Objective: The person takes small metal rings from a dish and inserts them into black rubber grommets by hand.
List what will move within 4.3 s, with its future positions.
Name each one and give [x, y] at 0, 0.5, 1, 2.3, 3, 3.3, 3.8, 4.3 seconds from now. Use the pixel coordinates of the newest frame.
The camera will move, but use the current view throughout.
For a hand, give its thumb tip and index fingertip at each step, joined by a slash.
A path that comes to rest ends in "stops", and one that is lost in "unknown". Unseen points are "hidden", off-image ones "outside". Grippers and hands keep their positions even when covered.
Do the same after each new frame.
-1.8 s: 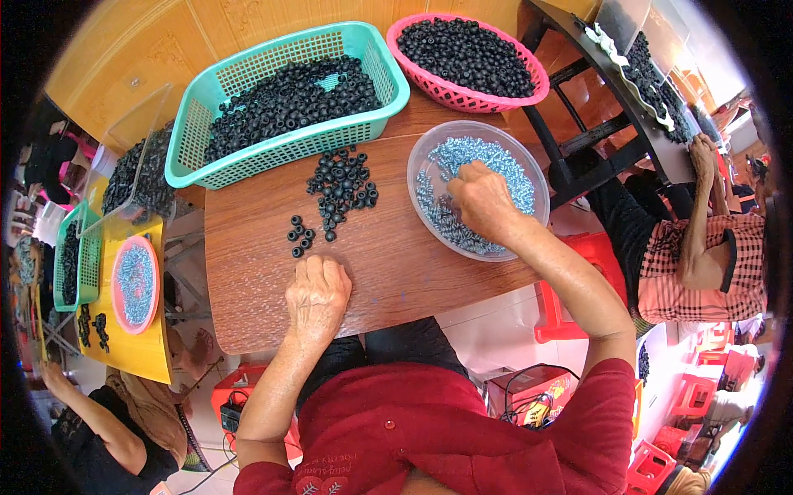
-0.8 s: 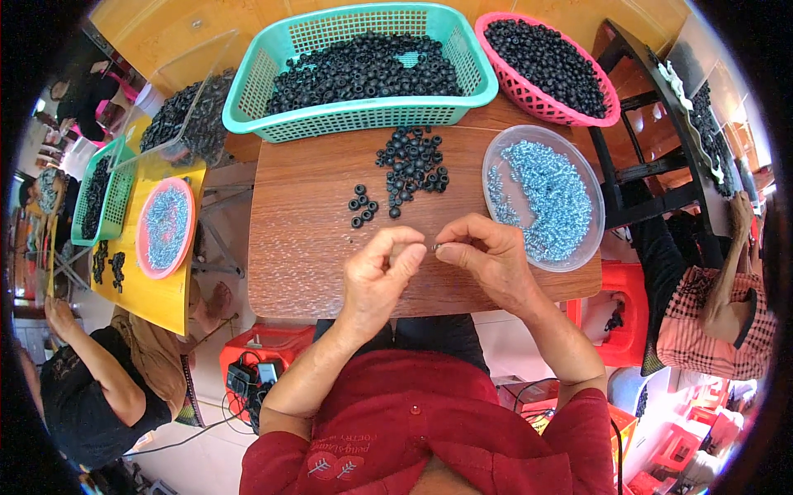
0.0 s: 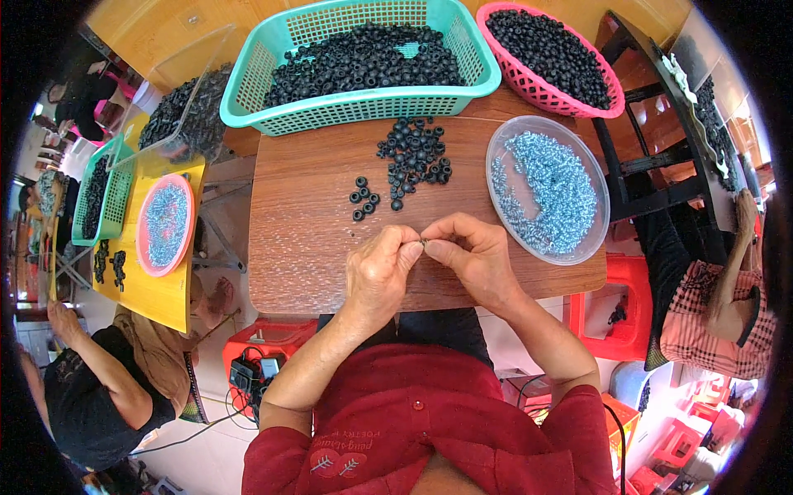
black rubber grommet: [396, 204] [397, 203] [398, 202] [404, 241] [407, 252] [408, 251] [406, 255] [407, 261]
small metal ring: [424, 243] [431, 233] [433, 228] [415, 244] [424, 239] [416, 254] hidden hidden
left hand: [419, 250]/[411, 247] [414, 221]/[405, 222] [394, 212]/[388, 214] [394, 244]/[398, 231] [400, 253]/[408, 242] [399, 253]/[406, 241] [402, 261]/[402, 245] [403, 266]/[403, 250]
right hand: [428, 246]/[427, 239] [438, 241]/[440, 231] [439, 239]/[443, 228] [423, 252]/[425, 242] [430, 249]/[430, 239] [425, 260]/[423, 250] [419, 263]/[417, 256] [416, 265]/[417, 255]

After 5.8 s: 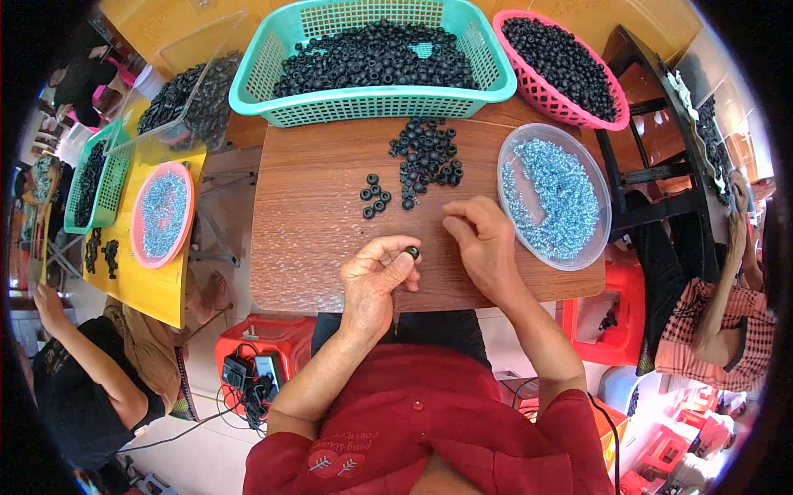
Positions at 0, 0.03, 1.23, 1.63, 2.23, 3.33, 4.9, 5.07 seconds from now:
black rubber grommet: [411, 252] [411, 252] [414, 253] [413, 254] [413, 253] [419, 263] [430, 275] [430, 277]
small black plug: hidden hidden hidden hidden [450, 222] [439, 264] [438, 275] [437, 277]
left hand: [411, 257]/[413, 244] [410, 257]/[412, 244] [412, 258]/[415, 243] [411, 259]/[414, 245] [410, 258]/[412, 244] [415, 268]/[418, 251] [426, 280]/[428, 265] [427, 282]/[431, 269]
right hand: [452, 225]/[451, 214] [454, 223]/[453, 211] [436, 189]/[439, 180] [439, 189]/[440, 181] [460, 236]/[458, 219] [441, 275]/[441, 264] [444, 278]/[445, 271] [443, 278]/[439, 267]

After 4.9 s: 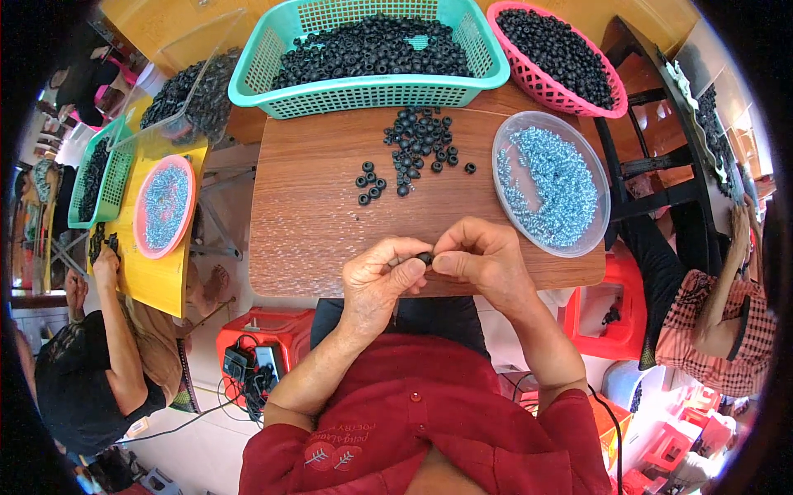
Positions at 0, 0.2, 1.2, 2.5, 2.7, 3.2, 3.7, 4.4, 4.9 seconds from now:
black rubber grommet: [424, 259] [423, 260] [434, 251] [413, 234] [409, 238] [393, 239] [389, 235] [399, 242] [395, 236]
left hand: [419, 264]/[422, 249] [420, 265]/[425, 253] [424, 252]/[410, 223] [397, 228]/[410, 228] [396, 228]/[407, 226] [384, 234]/[394, 230] [379, 233]/[389, 227] [392, 243]/[398, 231] [388, 240]/[395, 229]
right hand: [437, 262]/[439, 255] [436, 261]/[433, 251] [437, 263]/[431, 254] [427, 246]/[424, 224] [423, 245]/[418, 227] [424, 208]/[429, 202] [415, 191]/[426, 191] [407, 243]/[413, 249] [407, 229]/[410, 236]

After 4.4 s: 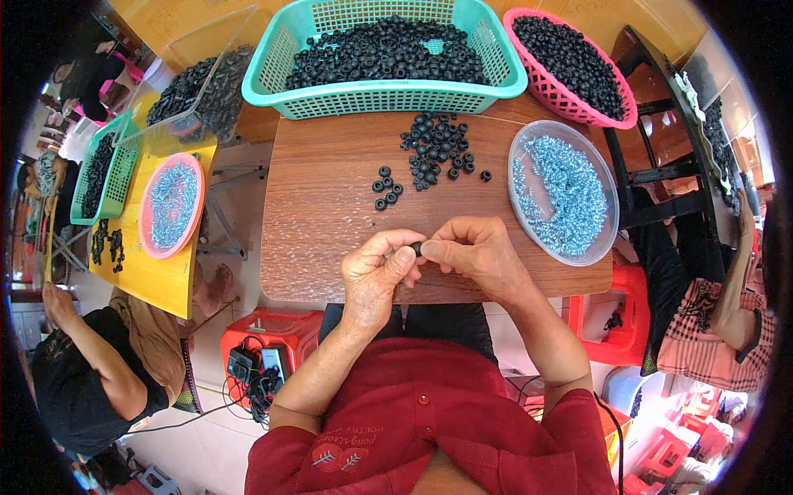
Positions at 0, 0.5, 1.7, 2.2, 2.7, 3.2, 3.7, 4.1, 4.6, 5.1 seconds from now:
black rubber grommet: [416, 249] [412, 243] [409, 243] [422, 246] [438, 257] [444, 262] [446, 264] stops
small black plug: hidden hidden [433, 214] [446, 244] [457, 257] [454, 264] [454, 265] [454, 267] hidden hidden
left hand: [410, 250]/[416, 238] [406, 247]/[412, 235] [404, 247]/[410, 237] [415, 248]/[422, 239] [432, 261]/[436, 249] [438, 266]/[441, 253] [442, 269]/[445, 256] [442, 272]/[444, 258] stops
right hand: [426, 251]/[431, 256] [425, 236]/[427, 243] [438, 223]/[442, 216] [448, 253]/[448, 246] [459, 266]/[457, 249] [459, 274]/[463, 261] [461, 272]/[464, 265] [460, 271]/[462, 266] stops

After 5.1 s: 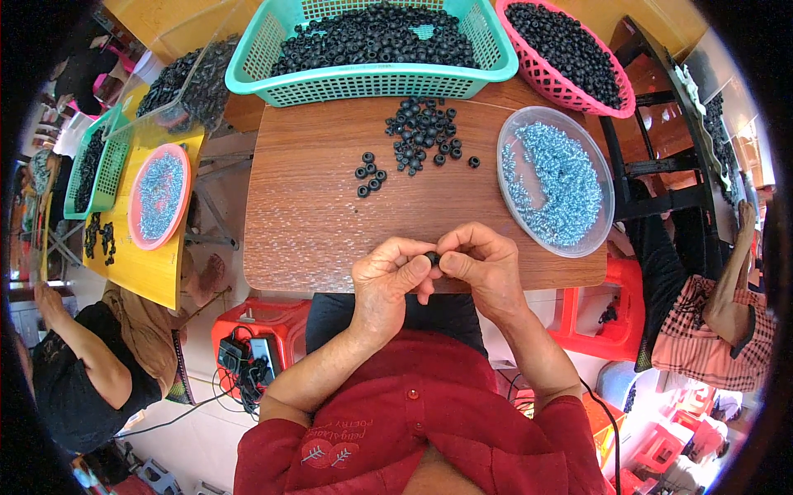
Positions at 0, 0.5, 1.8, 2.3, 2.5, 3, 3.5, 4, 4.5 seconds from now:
black rubber grommet: [431, 259] [434, 260] [436, 246] [484, 228] [556, 158] hidden hidden hidden hidden
black rubber grommet: [473, 162] [473, 162] [473, 162] [473, 162] [469, 172] [458, 200] [444, 232] [445, 233] [435, 247]
left hand: [424, 260]/[428, 251] [427, 261]/[433, 253] [426, 246]/[434, 239] [462, 206]/[467, 189] [472, 173]/[481, 163] [470, 191]/[474, 188] [443, 224]/[444, 217] [438, 233]/[439, 223] [435, 247]/[441, 239]
right hand: [443, 259]/[443, 250] [444, 260]/[436, 250] [448, 242]/[426, 240] [493, 226]/[481, 212] [564, 156]/[557, 141] [572, 124]/[574, 112] [462, 250]/[468, 231] [452, 252]/[457, 226] [455, 260]/[457, 231]

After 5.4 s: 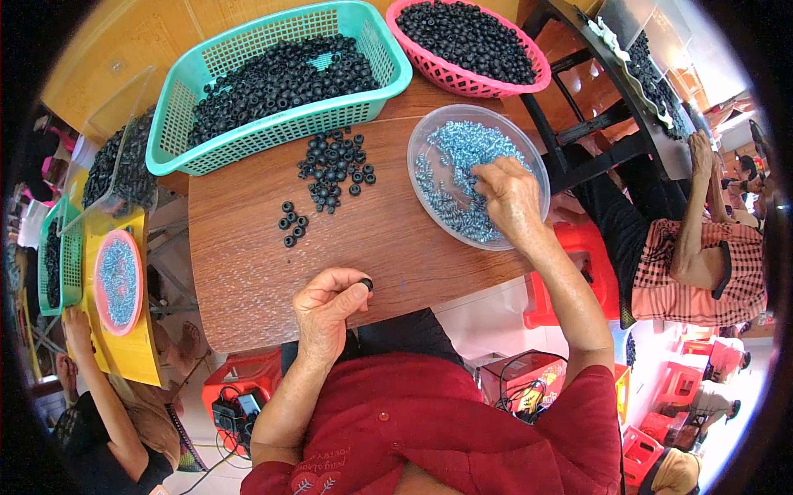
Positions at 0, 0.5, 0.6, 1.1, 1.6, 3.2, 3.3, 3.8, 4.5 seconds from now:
right hand: [481, 188]/[476, 177] [469, 186]/[456, 176] [469, 190]/[457, 181] [458, 201]/[455, 195] [461, 213]/[459, 205] [453, 207]/[459, 200] [454, 207]/[461, 199] [457, 208]/[461, 202] [477, 235]/[479, 230]

